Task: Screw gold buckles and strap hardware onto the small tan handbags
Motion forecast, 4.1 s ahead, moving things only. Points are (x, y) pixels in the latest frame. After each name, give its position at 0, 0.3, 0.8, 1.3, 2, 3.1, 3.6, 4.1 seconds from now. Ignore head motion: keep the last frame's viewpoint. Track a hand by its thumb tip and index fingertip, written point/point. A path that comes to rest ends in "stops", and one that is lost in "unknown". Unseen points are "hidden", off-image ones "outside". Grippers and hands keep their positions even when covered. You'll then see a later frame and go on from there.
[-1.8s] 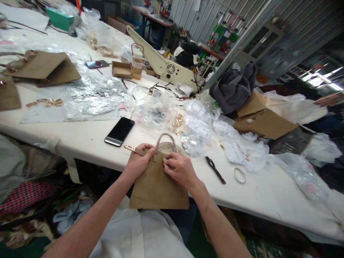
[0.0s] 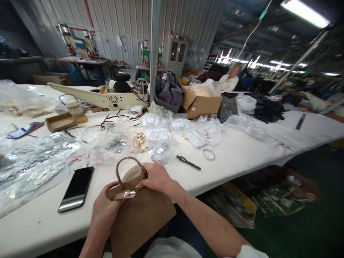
small tan handbag panel with handle: (141, 214) (143, 204) (136, 206) (140, 203) (135, 213) (129, 223) (137, 211) (141, 211)
left hand: (129, 193)/(119, 184) (122, 191)/(114, 185) (110, 187)/(111, 185) (109, 195)/(112, 188) (108, 200)/(117, 194) (101, 203)/(111, 200) (111, 199)/(114, 195) (118, 199)/(119, 196)
right hand: (137, 188)/(144, 177) (143, 177)/(146, 174) (183, 137)/(184, 138) (185, 144)/(186, 144) (114, 196)/(117, 192) (114, 199)/(113, 204) (158, 150)/(156, 150) (179, 138)/(182, 136)

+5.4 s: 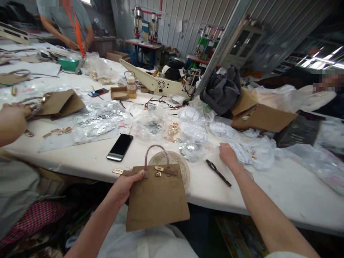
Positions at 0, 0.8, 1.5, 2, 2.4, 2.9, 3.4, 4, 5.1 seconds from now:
small tan handbag panel with handle: (157, 196) (159, 193) (162, 192) (163, 192) (163, 193) (166, 193) (163, 197) (161, 195) (164, 180)
left hand: (146, 171)/(147, 171) (148, 170)/(147, 168) (152, 170)/(151, 168) (153, 170)/(152, 169) (154, 169)/(153, 169) (153, 171)/(154, 168) (149, 175)/(151, 170) (145, 176)/(146, 170) (139, 189)/(162, 161)
right hand: (223, 148)/(221, 146) (173, 171)/(169, 169) (183, 169)/(180, 169) (182, 169)/(179, 169) (180, 168)/(176, 170) (184, 179)/(191, 170) (183, 173)/(180, 168) (178, 170)/(177, 167) (140, 186)/(168, 163)

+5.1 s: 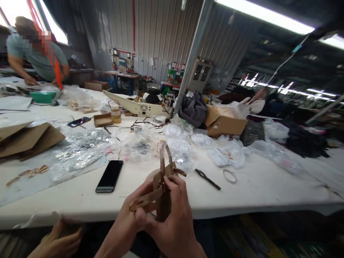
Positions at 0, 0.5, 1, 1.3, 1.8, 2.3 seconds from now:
small tan handbag panel with handle: (163, 195) (189, 217) (173, 240) (168, 232) (166, 202) (165, 202)
left hand: (146, 207)/(158, 179) (155, 186)/(142, 155) unknown
right hand: (143, 208)/(164, 179) (221, 197)/(219, 185) (201, 211)/(197, 205) (192, 203)/(190, 200) (179, 180)/(179, 179) (179, 180)/(180, 181)

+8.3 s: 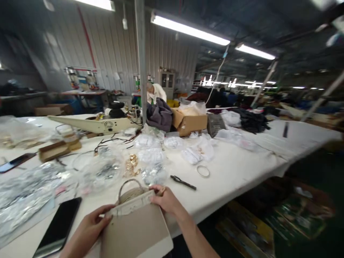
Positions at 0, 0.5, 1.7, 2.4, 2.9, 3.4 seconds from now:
small tan handbag panel with handle: (134, 229) (137, 234) (140, 231) (134, 211) (137, 238) (137, 236)

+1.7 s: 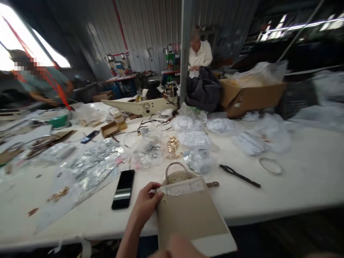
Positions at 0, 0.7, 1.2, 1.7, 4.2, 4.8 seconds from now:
small tan handbag panel with handle: (189, 216) (178, 193) (185, 220) (185, 218) (183, 222) (184, 223)

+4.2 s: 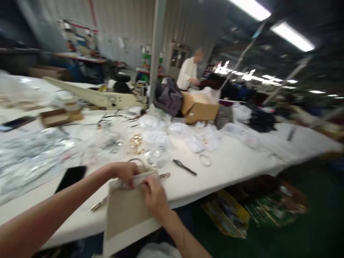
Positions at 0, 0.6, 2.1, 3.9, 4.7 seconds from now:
right hand: (144, 185)/(140, 185) (142, 180)/(137, 184) (140, 199)/(133, 201) (138, 182)/(130, 186) (138, 181)/(132, 183)

